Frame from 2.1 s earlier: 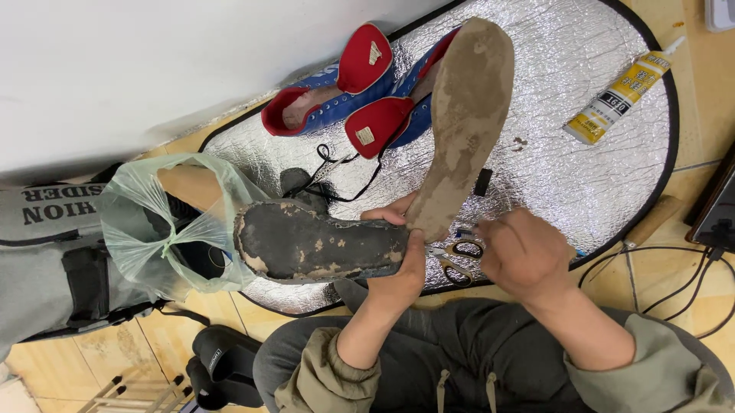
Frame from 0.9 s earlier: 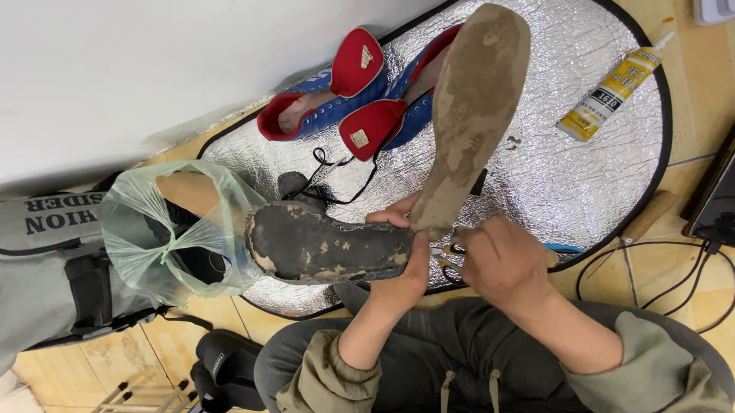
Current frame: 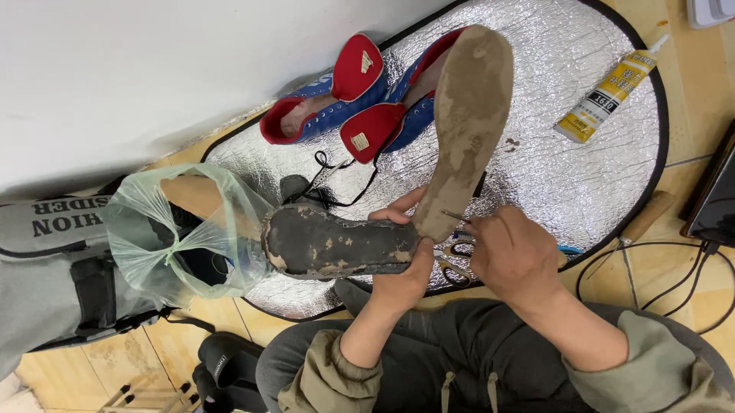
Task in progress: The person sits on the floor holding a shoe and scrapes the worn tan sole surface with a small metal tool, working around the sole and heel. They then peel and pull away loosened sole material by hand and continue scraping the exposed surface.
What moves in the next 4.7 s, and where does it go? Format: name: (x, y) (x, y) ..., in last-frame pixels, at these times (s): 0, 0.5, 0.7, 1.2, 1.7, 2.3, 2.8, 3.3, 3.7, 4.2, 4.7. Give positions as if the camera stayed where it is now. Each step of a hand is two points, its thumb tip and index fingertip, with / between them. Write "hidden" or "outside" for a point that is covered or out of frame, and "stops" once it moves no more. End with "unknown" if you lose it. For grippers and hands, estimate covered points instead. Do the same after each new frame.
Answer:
tan shoe sole: (469, 128) (460, 127) (468, 123) (462, 133) (461, 140) (472, 141) (466, 148) (462, 147) (487, 142) stops
metal scraping tool with wooden handle: (497, 235) (505, 235) (499, 248) (487, 249) (507, 234) (490, 246) (506, 237) (514, 229) (501, 240) stops
left hand: (432, 229)/(422, 222) (427, 233)/(402, 222) (424, 231)/(404, 219) (421, 236)/(395, 222) (424, 232)/(414, 225) (429, 239)/(403, 226) (429, 241)/(405, 225) (431, 239)/(408, 224) (435, 240)/(412, 228) (426, 232)/(426, 227) (435, 234)/(424, 229)
right hand: (481, 221)/(476, 225) (486, 222)/(478, 225) (475, 236)/(465, 238) (463, 233)/(461, 237) (492, 217)/(481, 221) (469, 232)/(464, 235) (486, 221)/(478, 226) (489, 210)/(488, 213) (475, 221)/(470, 228) (479, 221)/(473, 229) (487, 218)/(482, 226)

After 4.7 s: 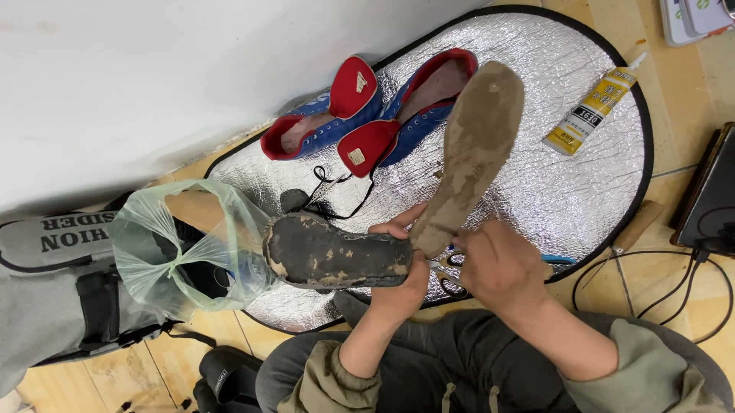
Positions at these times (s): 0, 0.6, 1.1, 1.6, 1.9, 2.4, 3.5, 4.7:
tan shoe sole: (474, 156) (480, 157) (442, 157) (452, 163) (465, 180) (455, 148) (459, 162) (451, 164)
worn black insole: (338, 254) (340, 254) (328, 242) (314, 241) (319, 243) (341, 196) (351, 201) (353, 200)
metal scraping tool with wooden handle: (485, 248) (478, 254) (556, 247) (577, 394) stops
blue-handled toothbrush: (549, 258) (549, 258) (549, 258) (483, 283) (514, 261) (448, 300) (505, 224) (499, 207)
left hand: (427, 245)/(417, 239) (431, 249)/(412, 240) (409, 240)/(389, 226) (387, 231)/(380, 218) (375, 256)/(392, 216) (403, 196)/(417, 175) (411, 191)/(426, 177) (405, 189)/(422, 176)
right hand: (476, 228)/(472, 236) (459, 237)/(459, 248) (524, 190)/(532, 197) (490, 244)/(496, 227) (529, 235)/(540, 222) (464, 252)/(470, 241) (503, 217)/(512, 207) (496, 228)/(502, 217)

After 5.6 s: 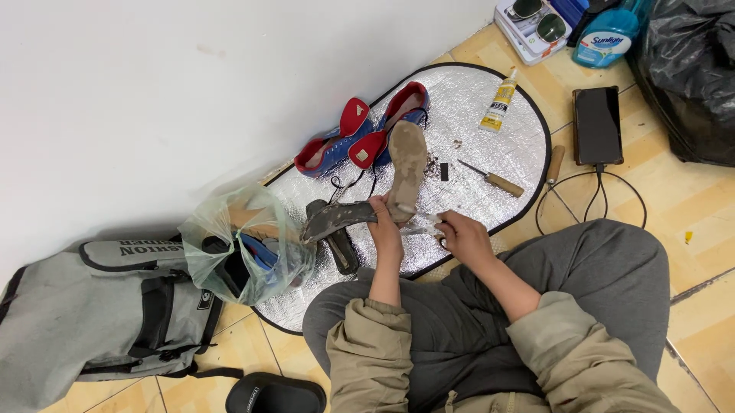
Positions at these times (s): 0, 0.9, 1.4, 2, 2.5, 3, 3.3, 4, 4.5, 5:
tan shoe sole: (407, 170) (397, 164) (392, 158) (362, 159) (356, 156) (354, 154) (356, 158) (358, 156) (367, 156) (382, 149)
worn black insole: (338, 217) (328, 222) (304, 226) (295, 250) (295, 249) (292, 248) (294, 250) (295, 247) (300, 248) (303, 236)
metal scraping tool with wooden handle: (491, 179) (491, 179) (489, 194) (396, 210) (381, 196) (384, 192) (382, 200) (383, 197) (390, 193) (413, 181)
blue-handled toothbrush: (434, 220) (464, 194) (471, 246) stops
left hand: (372, 198)/(383, 197) (380, 210)/(366, 201) (369, 230)/(357, 207) (363, 231)/(346, 221) (359, 232)/(335, 217) (354, 228)/(333, 218) (359, 228)/(336, 218) (358, 230)/(336, 218) (361, 237)/(340, 222) (359, 233)/(342, 222)
right hand: (439, 226)/(440, 221) (468, 203)/(471, 198) (489, 202)/(498, 190) (401, 220)/(401, 209) (405, 207)/(390, 191) (408, 201)/(393, 187) (401, 204)/(397, 202) (407, 202)/(393, 192) (405, 193)/(405, 194) (415, 197)/(417, 180)

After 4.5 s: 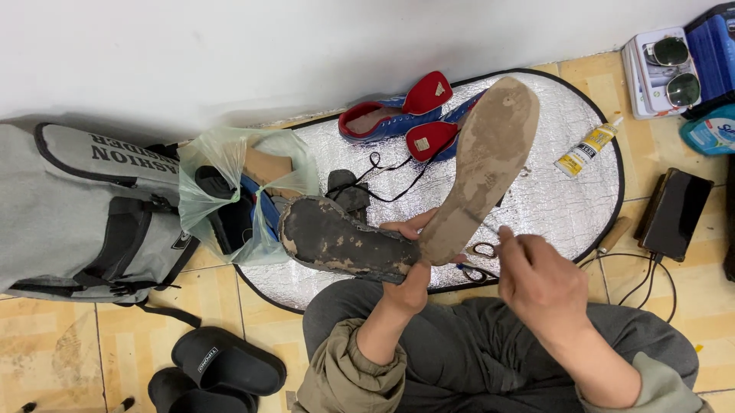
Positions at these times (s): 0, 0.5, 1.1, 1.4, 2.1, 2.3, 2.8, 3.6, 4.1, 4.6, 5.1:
tan shoe sole: (487, 169) (517, 174) (556, 160) (570, 172) (596, 129) (603, 158) (514, 301) (572, 283) (502, 269) (501, 287) (513, 280)
worn black insole: (348, 242) (361, 232) (393, 219) (409, 230) (506, 234) (485, 240) (496, 237) (506, 225) (504, 236) (502, 246) (500, 255)
metal scraping tool with wooden handle: (509, 239) (543, 237) (526, 249) (534, 260) (610, 233) (611, 249) (575, 304) (611, 255) (593, 256) (603, 248) (601, 275)
left hand: (428, 260)/(415, 235) (434, 261)/(417, 235) (471, 243)/(449, 220) (473, 245)/(462, 223) (517, 245)/(500, 204) (533, 242)/(526, 219) (511, 224)/(527, 222) (495, 219)/(499, 210) (484, 221)/(492, 210) (497, 236)/(507, 230) (501, 239)/(517, 226)
right hand: (509, 235)/(509, 237) (518, 245)/(529, 224) (487, 237)/(494, 249) (494, 239)/(502, 249) (566, 219)/(579, 229) (558, 230)/(575, 239) (547, 261)/(540, 255) (611, 234)/(591, 227) (551, 244)/(553, 215) (548, 236)/(547, 209) (558, 247)/(557, 247)

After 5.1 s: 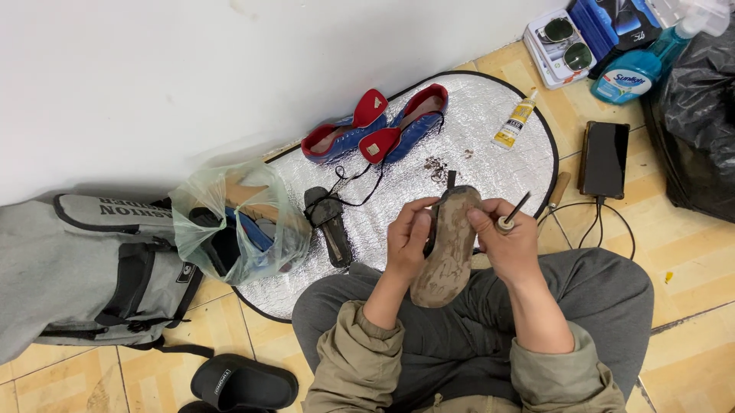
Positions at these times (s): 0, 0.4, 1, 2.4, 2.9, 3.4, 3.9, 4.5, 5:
tan shoe sole: (448, 247) (459, 243) (437, 237) (346, 211) (353, 223) (350, 222) (350, 223) (387, 244) (395, 265)
worn black insole: (432, 229) (440, 231) (421, 212) hidden hidden hidden hidden hidden hidden
metal scraping tool with wooden handle: (508, 220) (520, 197) (499, 244) (602, 175) (493, 219) (487, 216) (484, 219) (472, 245) (455, 258)
left hand: (424, 215)/(435, 202) (459, 262)/(489, 230) (415, 232)/(465, 216) (327, 209)/(358, 187) (335, 220)/(362, 200) (333, 218)/(360, 203) (334, 217)/(359, 200) (360, 220)/(412, 229) (384, 298)/(379, 257)
right hand: (474, 210)/(475, 211) (477, 190)/(475, 189) (496, 234)/(498, 227) (601, 187)/(620, 159) (492, 225)/(487, 209) (479, 221)/(479, 209) (480, 227)/(480, 214) (474, 253)/(467, 234) (472, 261)/(458, 250)

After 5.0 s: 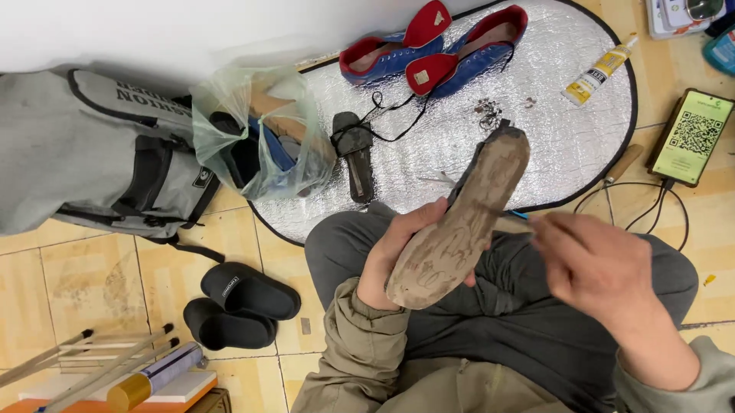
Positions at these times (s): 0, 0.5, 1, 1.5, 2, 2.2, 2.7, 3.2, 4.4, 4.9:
tan shoe sole: (462, 224) (441, 190) (438, 180) (430, 182) (426, 180) (426, 182) (425, 185) (424, 185) (417, 200) (416, 205)
metal scraping tool with wooden handle: (528, 226) (487, 277) (503, 276) (520, 268) (529, 255) (530, 259) (529, 265) (531, 267) (542, 274) (542, 278)
left hand: (439, 260)/(443, 210) (418, 177)/(462, 179) (408, 174)/(463, 168) (402, 176)/(454, 162) (401, 178)/(451, 156) (400, 181)/(451, 160) (399, 185)/(449, 160) (401, 186)/(449, 158) (398, 208)/(442, 154) (397, 212)/(434, 143)
right hand: (548, 234)/(536, 218) (499, 279)/(480, 267) (512, 275)/(494, 265) (526, 264)/(512, 260) (535, 250)/(523, 247) (538, 261)/(524, 250) (535, 265)/(520, 257) (537, 267)/(523, 257) (517, 269)/(493, 252) (511, 271)/(492, 254)

